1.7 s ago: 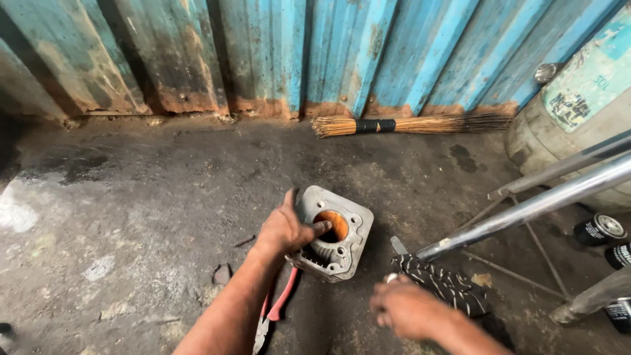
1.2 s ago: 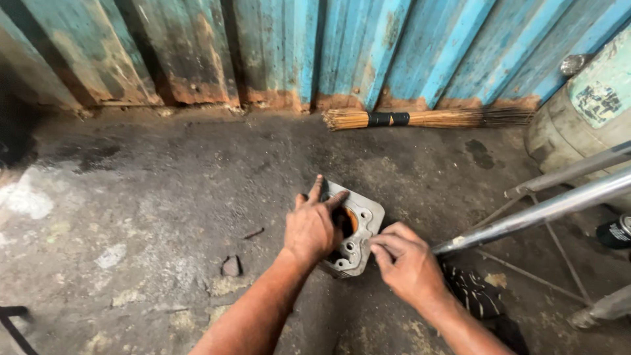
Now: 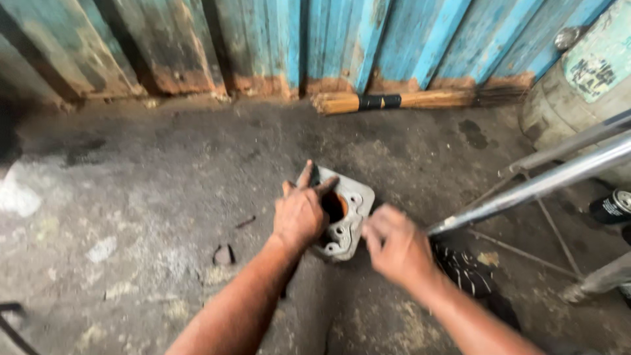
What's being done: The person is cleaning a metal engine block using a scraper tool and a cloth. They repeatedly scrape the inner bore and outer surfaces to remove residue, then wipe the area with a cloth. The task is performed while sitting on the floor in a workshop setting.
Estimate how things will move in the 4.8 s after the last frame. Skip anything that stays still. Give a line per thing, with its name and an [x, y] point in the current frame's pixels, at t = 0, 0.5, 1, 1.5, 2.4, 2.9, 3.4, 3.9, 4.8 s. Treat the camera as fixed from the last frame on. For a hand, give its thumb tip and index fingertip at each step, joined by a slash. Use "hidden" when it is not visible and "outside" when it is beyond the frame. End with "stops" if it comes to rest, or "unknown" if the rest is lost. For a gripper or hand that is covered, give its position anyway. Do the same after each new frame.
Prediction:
small brown abrasive scraper piece: [364, 226] [365, 232] [362, 235] [359, 229] [358, 234] [352, 227] [358, 233] [360, 228] [351, 253]
right hand: [365, 233]/[364, 231] [364, 235]/[365, 232] [364, 235]/[364, 233] [361, 233]/[360, 231] [361, 240]/[362, 240] [355, 234]/[355, 231] [357, 232]/[357, 231] [359, 234]/[359, 231] [355, 245]/[358, 248]

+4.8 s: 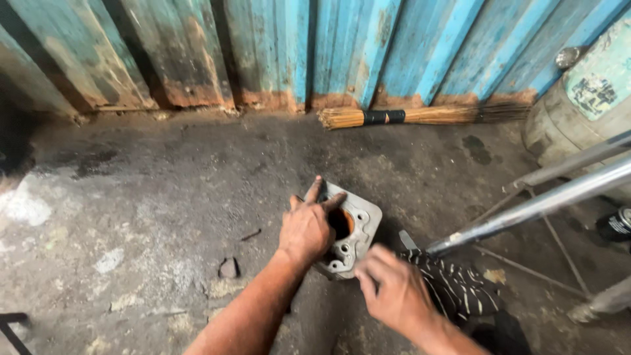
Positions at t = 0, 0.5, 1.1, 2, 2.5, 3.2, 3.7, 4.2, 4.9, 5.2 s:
grey metal engine cylinder block: [339, 229] [340, 228] [338, 231] [339, 230] [340, 229] [341, 230] [342, 231] [332, 231] [330, 230] [328, 234]
small brown abrasive scraper piece: [358, 266] [364, 252] [366, 234] [374, 227] [382, 222] [371, 250] [366, 238] [373, 263] [376, 248] [364, 225]
left hand: [324, 221]/[344, 192] [324, 226]/[346, 197] [322, 228]/[350, 201] [321, 224]/[350, 198] [322, 227]/[349, 199] [326, 226]/[345, 196] [321, 217]/[327, 185] [334, 228]/[332, 185] [333, 235]/[326, 186] [336, 230]/[327, 189]
right hand: [362, 259]/[365, 261] [366, 258]/[367, 257] [370, 237]/[370, 236] [378, 228]/[377, 225] [383, 227]/[379, 226] [373, 252]/[374, 249] [367, 241]/[368, 238] [374, 261]/[376, 262] [371, 245]/[374, 246] [366, 227]/[371, 229]

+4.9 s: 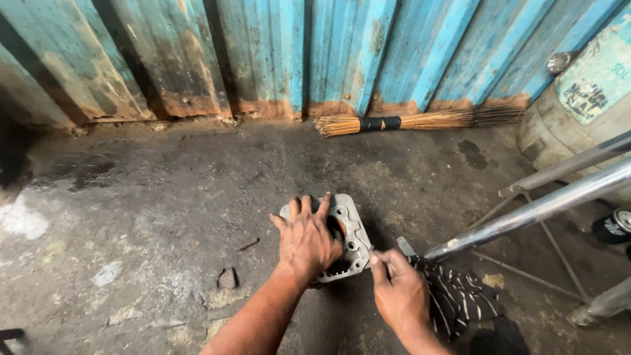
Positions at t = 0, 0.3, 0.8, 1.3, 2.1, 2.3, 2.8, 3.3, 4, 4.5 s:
small brown abrasive scraper piece: [374, 255] [361, 232] [373, 256] [361, 240] [356, 242] [361, 244] [353, 243] [382, 247] [362, 232] [358, 219]
right hand: [368, 252]/[371, 252] [363, 234]/[368, 236] [371, 254]/[374, 255] [362, 245]/[367, 246] [360, 246]/[358, 244] [362, 249]/[360, 245] [359, 244]/[358, 239] [382, 246]/[383, 246] [362, 232]/[365, 234] [357, 217]/[363, 221]

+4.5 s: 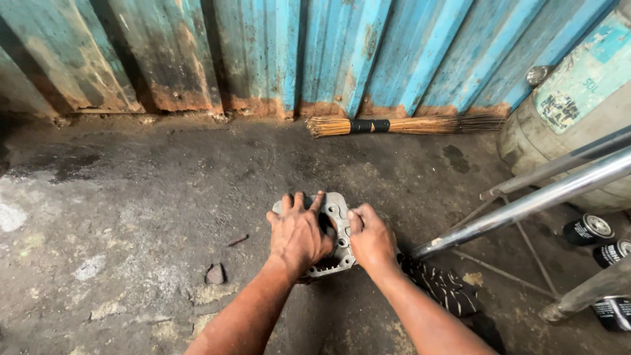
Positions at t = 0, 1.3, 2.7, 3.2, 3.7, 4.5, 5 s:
small brown abrasive scraper piece: [351, 214] [356, 206] [385, 264] [366, 240] [368, 236] [364, 235] [373, 252]
left hand: [330, 225]/[320, 191] [330, 233]/[327, 191] [334, 233]/[327, 189] [356, 237]/[333, 192] [356, 234]/[328, 193] [353, 248]/[337, 197] [354, 260]/[339, 195]
right hand: [351, 212]/[356, 216] [353, 202]/[357, 206] [383, 245]/[380, 243] [364, 242]/[368, 245] [366, 234]/[371, 235] [361, 228]/[362, 229] [375, 236]/[371, 235]

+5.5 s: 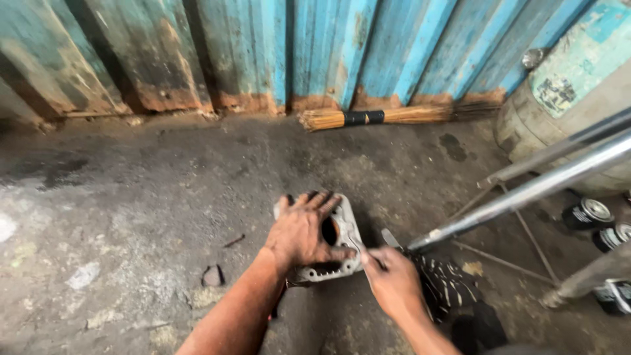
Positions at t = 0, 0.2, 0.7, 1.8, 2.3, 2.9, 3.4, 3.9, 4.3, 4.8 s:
black cloth with white stripes: [446, 286] [446, 286] [446, 286] [446, 286] [446, 286] [446, 286] [446, 286] [446, 286] [422, 284] [347, 246]
small brown abrasive scraper piece: [367, 260] [358, 235] [367, 296] [354, 242] [353, 241] [357, 243] [360, 230] [354, 237] [376, 332] [376, 332]
right hand: [361, 247]/[363, 249] [356, 235]/[362, 245] [365, 290]/[377, 300] [360, 245]/[356, 242] [359, 243]/[357, 240] [362, 244]/[359, 242] [370, 238]/[360, 238] [366, 239]/[359, 237] [409, 276]/[407, 263] [363, 246]/[358, 230]

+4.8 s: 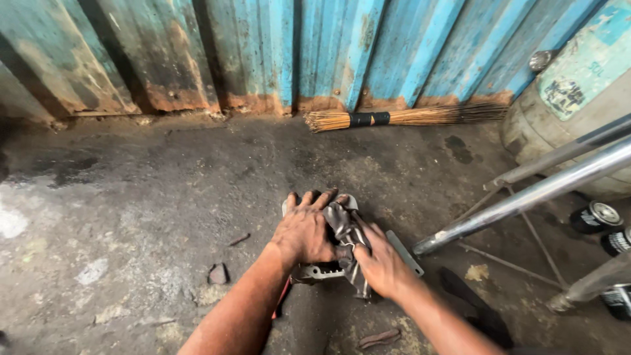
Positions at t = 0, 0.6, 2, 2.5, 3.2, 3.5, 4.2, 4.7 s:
grey metal engine cylinder block: [323, 238] [326, 236] [328, 234] [329, 235] [328, 236] [326, 233] [327, 224] [329, 227]
black cloth with white stripes: [349, 247] [354, 203] [427, 245] [437, 311] stops
small brown abrasive scraper piece: [380, 338] [380, 338] [380, 338] [389, 257] [377, 236] [368, 257] [368, 237] [368, 254]
left hand: [351, 260]/[344, 195] [347, 259]/[332, 198] [353, 264]/[320, 190] [355, 265]/[332, 189] [361, 283]/[349, 206] [319, 275]/[351, 208] stops
right hand: [364, 247]/[360, 232] [360, 208]/[368, 202] [417, 311]/[410, 280] [392, 260]/[387, 243] [374, 244]/[369, 231] [362, 261]/[360, 258] [362, 247]/[361, 243] [363, 252]/[363, 249]

